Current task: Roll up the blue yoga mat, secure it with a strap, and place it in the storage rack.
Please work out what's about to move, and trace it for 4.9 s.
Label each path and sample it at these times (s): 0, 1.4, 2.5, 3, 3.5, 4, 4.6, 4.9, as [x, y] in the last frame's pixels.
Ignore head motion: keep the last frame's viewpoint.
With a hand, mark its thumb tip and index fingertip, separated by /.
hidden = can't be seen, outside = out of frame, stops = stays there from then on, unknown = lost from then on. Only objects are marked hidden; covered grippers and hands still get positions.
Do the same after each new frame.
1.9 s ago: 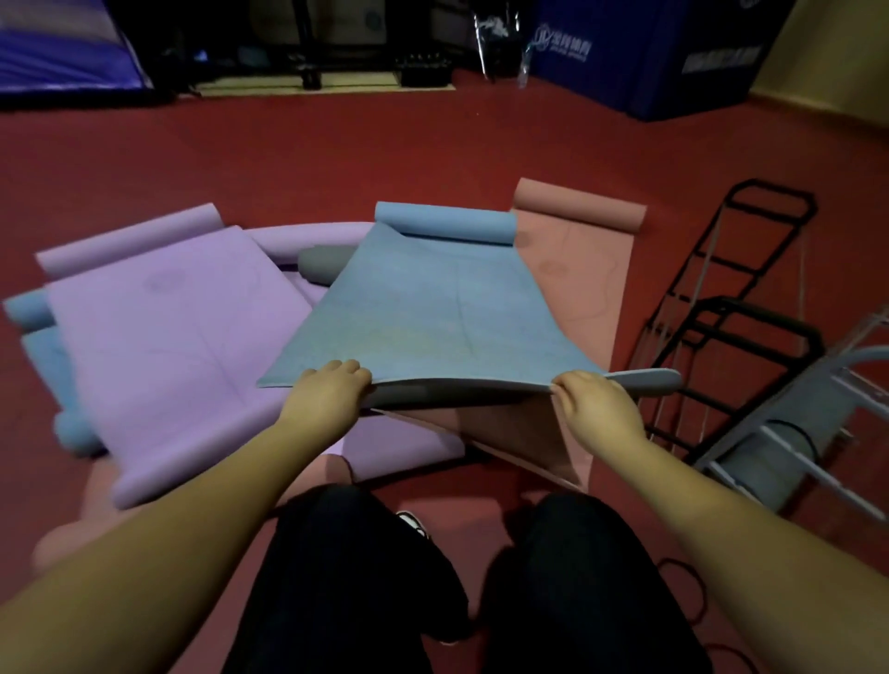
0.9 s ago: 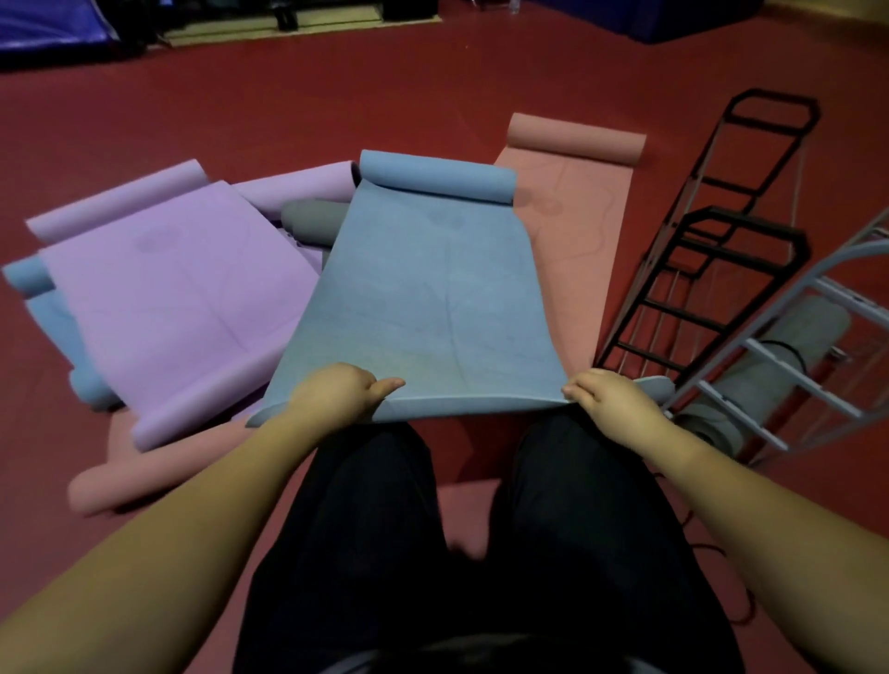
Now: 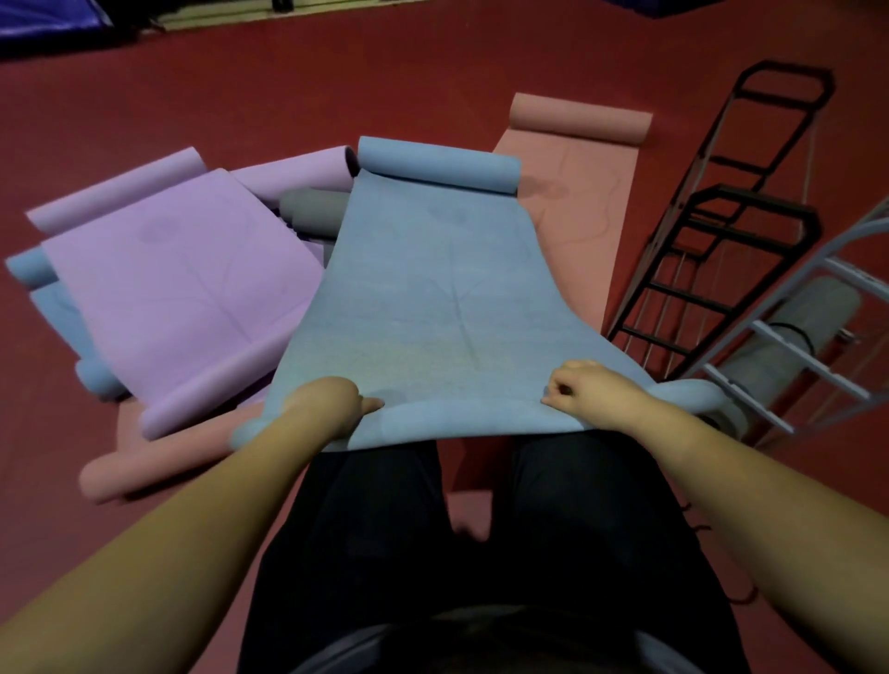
left hand: [376, 397]/[349, 406] [415, 410]/[383, 402] [390, 394]/[372, 414] [390, 388]/[371, 415] [388, 384]/[374, 403] [336, 398]/[321, 436] [338, 407]/[337, 408] [364, 388]/[340, 414]
right hand: [543, 400]/[562, 405] [555, 404]/[563, 392] [593, 388]/[623, 419] [573, 389]/[602, 402] [572, 396]/[598, 410] [568, 384]/[590, 407] [571, 384]/[595, 400] [569, 384]/[605, 397]

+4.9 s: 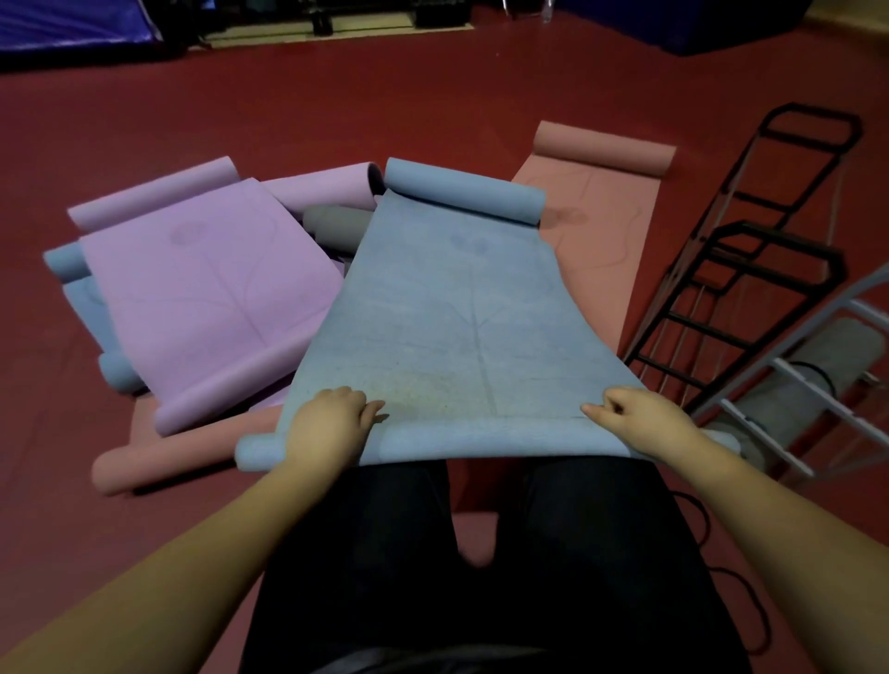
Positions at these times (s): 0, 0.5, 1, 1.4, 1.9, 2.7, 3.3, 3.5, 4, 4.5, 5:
left hand: [381, 398]/[355, 422] [394, 451]/[361, 432] [388, 387]/[360, 402] [386, 396]/[373, 414] [396, 412]/[363, 428] [401, 378]/[376, 391] [395, 398]/[368, 427] [399, 378]/[373, 410] [404, 380]/[379, 395] [406, 414]/[375, 436] [409, 375]/[387, 407]
right hand: [584, 408]/[620, 423] [582, 415]/[615, 430] [593, 421]/[612, 414] [580, 419]/[605, 433] [572, 407]/[596, 425] [572, 399]/[604, 422] [565, 394]/[592, 413] [572, 414]/[592, 419] [573, 391]/[599, 422] [567, 395]/[583, 413] [576, 389]/[599, 413]

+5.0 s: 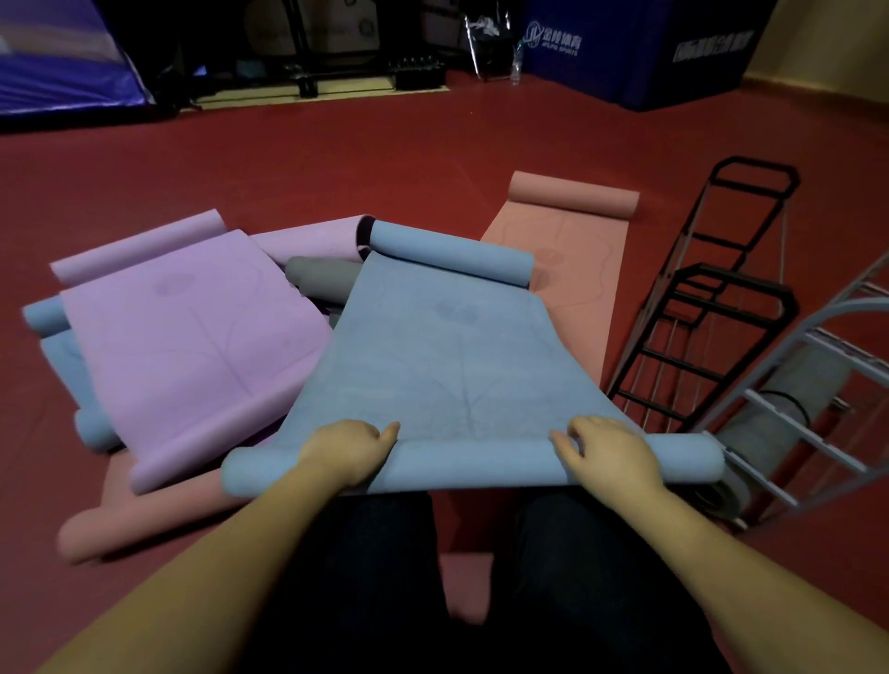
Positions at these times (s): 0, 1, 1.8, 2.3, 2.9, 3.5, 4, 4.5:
blue yoga mat: [451, 375] [450, 391] [449, 377] [453, 375] [448, 387] [447, 384] [449, 381] [450, 401]
left hand: [393, 422]/[371, 455] [392, 434]/[364, 472] [383, 402]/[364, 440] [396, 418]/[371, 445] [389, 421]/[366, 446] [388, 415]/[373, 435] [403, 417]/[374, 448] [395, 429]/[373, 457]
right hand: [556, 430]/[580, 453] [550, 435]/[571, 446] [537, 425]/[566, 448] [532, 408]/[557, 426] [538, 417]/[557, 436] [525, 428]/[554, 445] [526, 407]/[551, 425] [527, 426]/[546, 446]

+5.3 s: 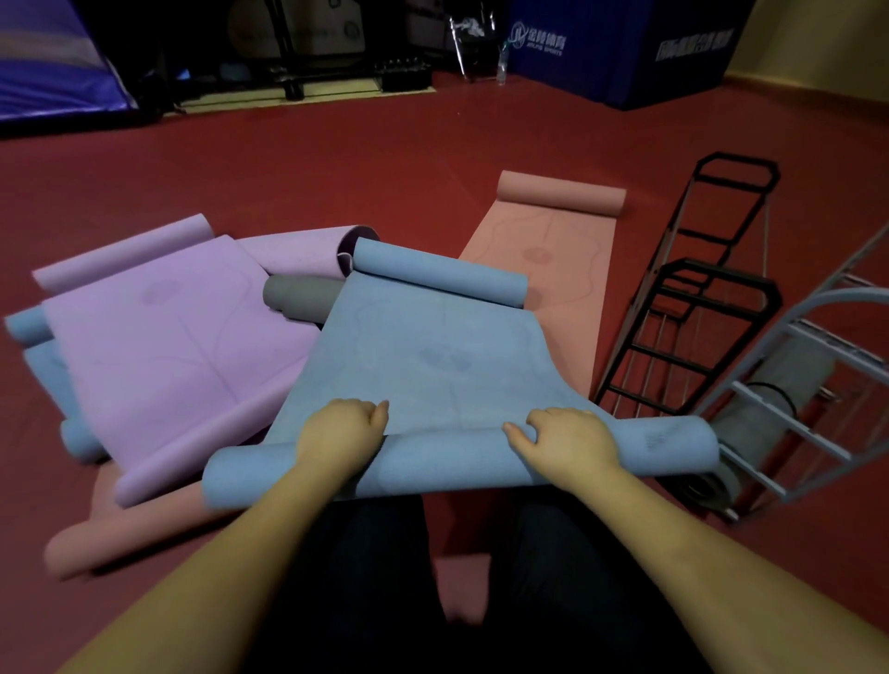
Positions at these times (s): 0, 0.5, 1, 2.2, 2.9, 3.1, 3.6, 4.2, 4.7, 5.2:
blue yoga mat: [439, 389] [445, 393] [438, 401] [446, 407] [451, 421] [451, 426] [453, 423] [458, 446] [454, 442] [455, 433]
left hand: [382, 401]/[367, 435] [391, 416]/[367, 448] [388, 426]/[365, 435] [396, 419]/[373, 448] [404, 412]/[382, 423] [392, 395]/[373, 427] [401, 413]/[376, 438] [407, 419]/[379, 431] [400, 397]/[381, 431] [403, 409]/[376, 432]
right hand: [507, 423]/[537, 433] [504, 413]/[531, 421] [508, 423]/[535, 438] [500, 423]/[514, 426] [500, 436]/[534, 441] [495, 422]/[527, 429] [489, 402]/[517, 410] [498, 403]/[520, 426] [488, 425]/[523, 432] [483, 400]/[510, 409]

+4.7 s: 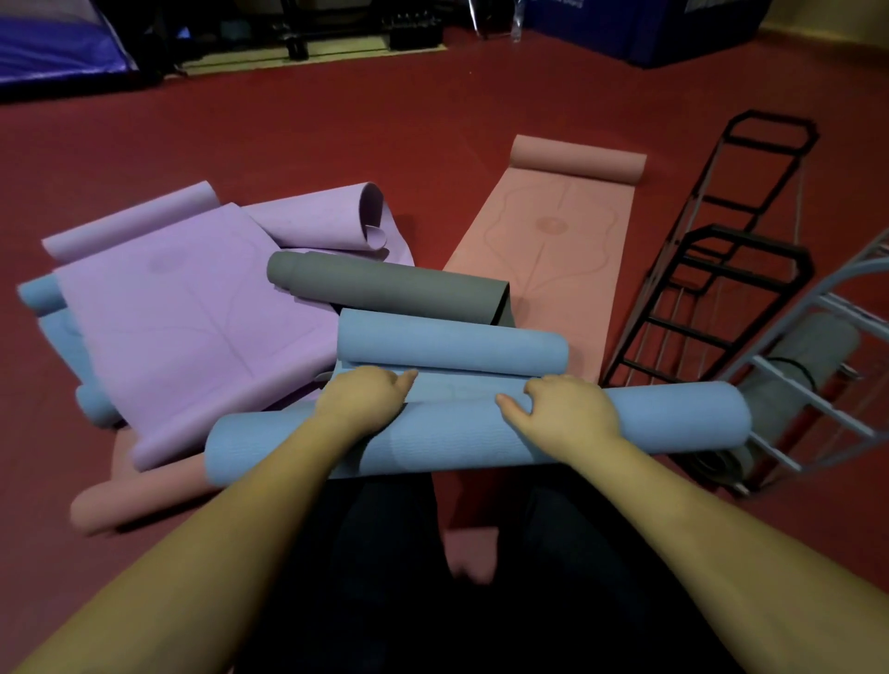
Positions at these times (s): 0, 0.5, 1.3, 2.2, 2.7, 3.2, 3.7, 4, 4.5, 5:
blue yoga mat: [465, 413] [466, 404] [466, 415] [468, 401] [476, 440] [467, 428] [451, 423] [464, 413] [479, 416] [478, 426]
left hand: [410, 367]/[391, 402] [414, 379]/[385, 402] [421, 381]/[399, 387] [414, 380]/[389, 400] [416, 395]/[386, 422] [428, 384]/[405, 379] [409, 370]/[389, 394] [434, 471]/[397, 395] [412, 454]/[412, 385] [418, 472]/[417, 414]
right hand: [500, 397]/[535, 404] [495, 371]/[522, 381] [499, 408]/[536, 413] [492, 370]/[520, 378] [492, 399]/[511, 403] [494, 411]/[523, 398] [494, 382]/[526, 398] [487, 370]/[513, 377] [486, 374]/[496, 379] [490, 372]/[513, 387]

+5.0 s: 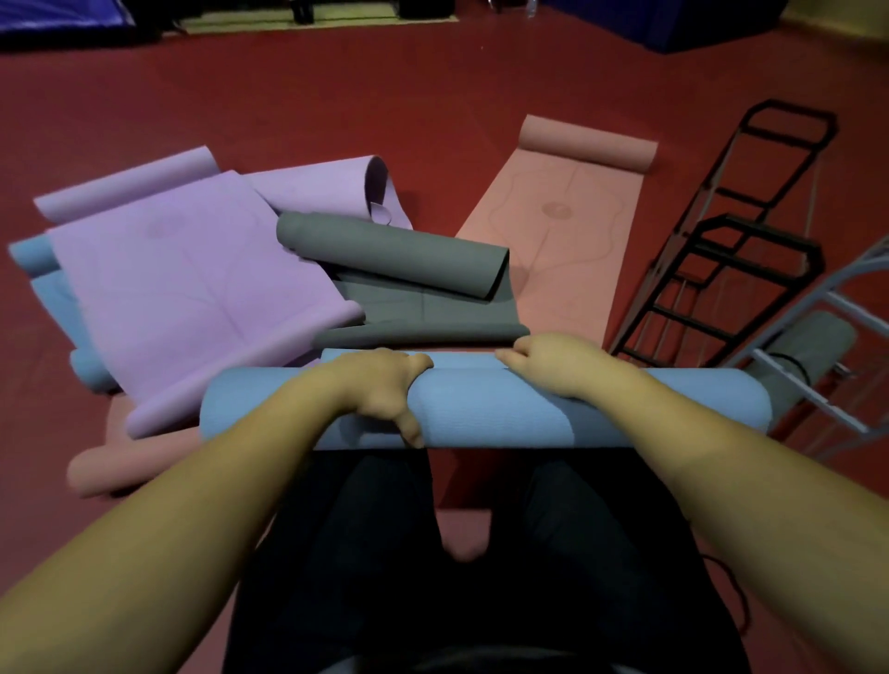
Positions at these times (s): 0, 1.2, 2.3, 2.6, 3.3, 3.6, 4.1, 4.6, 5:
blue yoga mat: [483, 404] [480, 390] [479, 393] [483, 385] [484, 417] [482, 400] [486, 391] [490, 380] [485, 413]
left hand: [422, 447]/[422, 390] [420, 421]/[426, 342] [425, 410]/[439, 366] [416, 449]/[426, 354] [426, 460]/[443, 390] [422, 419]/[447, 376] [442, 395]/[434, 353] [413, 414]/[426, 334] [418, 465]/[433, 367]
right hand: [498, 351]/[519, 368] [515, 423]/[491, 361] [510, 438]/[495, 348] [510, 426]/[492, 345] [532, 437]/[501, 389] [516, 438]/[500, 355] [503, 435]/[497, 346] [506, 411]/[493, 348] [530, 439]/[509, 401]

